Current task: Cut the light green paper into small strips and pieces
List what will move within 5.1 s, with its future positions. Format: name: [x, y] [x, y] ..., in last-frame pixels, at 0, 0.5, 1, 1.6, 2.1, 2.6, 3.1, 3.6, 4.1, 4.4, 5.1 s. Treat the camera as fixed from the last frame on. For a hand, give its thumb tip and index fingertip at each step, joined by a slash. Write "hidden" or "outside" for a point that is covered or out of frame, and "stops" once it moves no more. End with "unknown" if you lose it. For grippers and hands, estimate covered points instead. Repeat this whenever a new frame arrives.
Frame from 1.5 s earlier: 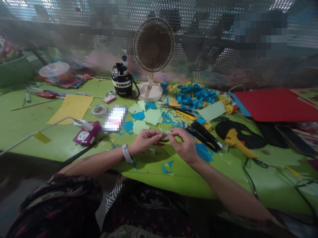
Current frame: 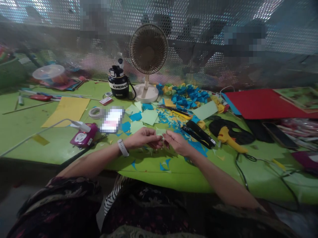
small folded light green paper: [160, 133] [161, 132] [160, 135] [160, 135] [161, 136] [162, 134] [159, 131] [157, 130] [157, 127] [156, 127] [154, 125]
black-handled scissors: hidden hidden hidden hidden hidden [220, 111] [163, 133] [160, 133] [169, 132] [168, 136] [167, 139]
left hand: [162, 137]/[157, 141] [161, 131]/[158, 134] [162, 133]/[158, 136] [163, 136]/[157, 138] [163, 137]/[158, 138] [161, 135]/[158, 136] [159, 132]/[156, 133] [159, 130]/[157, 133] [159, 128]/[154, 130] [159, 128]/[151, 130] [157, 124]/[151, 128]
right hand: [162, 134]/[166, 142] [161, 133]/[166, 141] [160, 135]/[167, 143] [219, 118]/[217, 115] [223, 114]/[220, 113] [224, 110]/[224, 107] [168, 133]/[168, 130] [165, 139]/[163, 131] [167, 137]/[170, 135] [164, 143]/[168, 140] [162, 144]/[167, 144]

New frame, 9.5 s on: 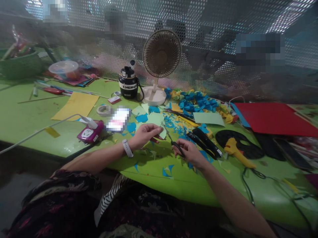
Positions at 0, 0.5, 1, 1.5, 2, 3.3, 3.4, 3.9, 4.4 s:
small folded light green paper: [162, 133] [162, 133] [163, 132] [161, 138] [156, 156] stops
black-handled scissors: [173, 142] [173, 143] [177, 137] [174, 138] [172, 135] [172, 140] [172, 140] [172, 140] hidden
light green paper square: [156, 119] [156, 119] [156, 119] [156, 119] [156, 119] [155, 120] [155, 120] [154, 120] [155, 130]
left hand: [164, 129]/[161, 132] [163, 127]/[160, 131] [162, 125]/[158, 132] [165, 140]/[167, 134] [169, 150]/[170, 143] [147, 105]/[148, 110] [147, 104]/[147, 109] [148, 105]/[148, 110] [158, 119]/[162, 122]
right hand: [168, 148]/[175, 149] [169, 148]/[176, 150] [172, 142]/[177, 145] [170, 142]/[176, 145] [175, 141]/[177, 142] [154, 127]/[156, 124] [157, 124]/[157, 126] [159, 121]/[161, 124] [162, 135]/[158, 135]

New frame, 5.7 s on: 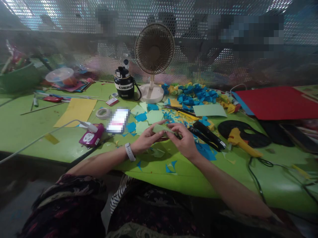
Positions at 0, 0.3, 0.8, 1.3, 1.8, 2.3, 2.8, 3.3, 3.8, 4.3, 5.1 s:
light green paper square: [160, 128] [160, 129] [161, 130] [167, 133] [168, 131] [166, 131] [171, 127] [169, 129] [168, 127] [167, 130] [162, 134]
left hand: [164, 132]/[167, 120] [164, 132]/[167, 121] [165, 133]/[168, 122] [166, 134]/[164, 138] [167, 135]/[165, 140] [167, 136]/[166, 137] [164, 132]/[160, 135] [165, 131]/[162, 135] [161, 124]/[155, 129] [161, 124]/[158, 128] [164, 132]/[164, 126]
right hand: [167, 132]/[171, 134] [167, 132]/[171, 133] [168, 132]/[168, 132] [171, 130]/[172, 134] [167, 136]/[168, 136] [168, 136]/[173, 138] [174, 132]/[179, 135] [168, 133]/[171, 134] [173, 130]/[175, 132] [167, 136]/[170, 140] [169, 139]/[162, 138]

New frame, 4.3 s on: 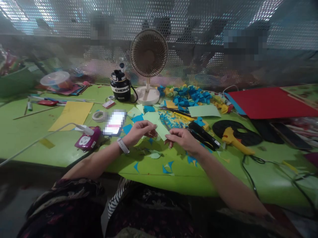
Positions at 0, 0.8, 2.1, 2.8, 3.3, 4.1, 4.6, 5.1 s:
left hand: [157, 125]/[154, 129] [160, 133]/[160, 127] [162, 138]/[162, 124] [161, 139]/[161, 123] [163, 140]/[163, 127] [164, 135]/[159, 141] [164, 139]/[159, 144] [160, 128]/[153, 131]
right hand: [163, 136]/[166, 141] [165, 139]/[158, 139] [167, 133]/[167, 136] [166, 133]/[166, 136] [164, 132]/[166, 136] [162, 134]/[167, 140] [162, 135]/[168, 141] [169, 135]/[174, 134]

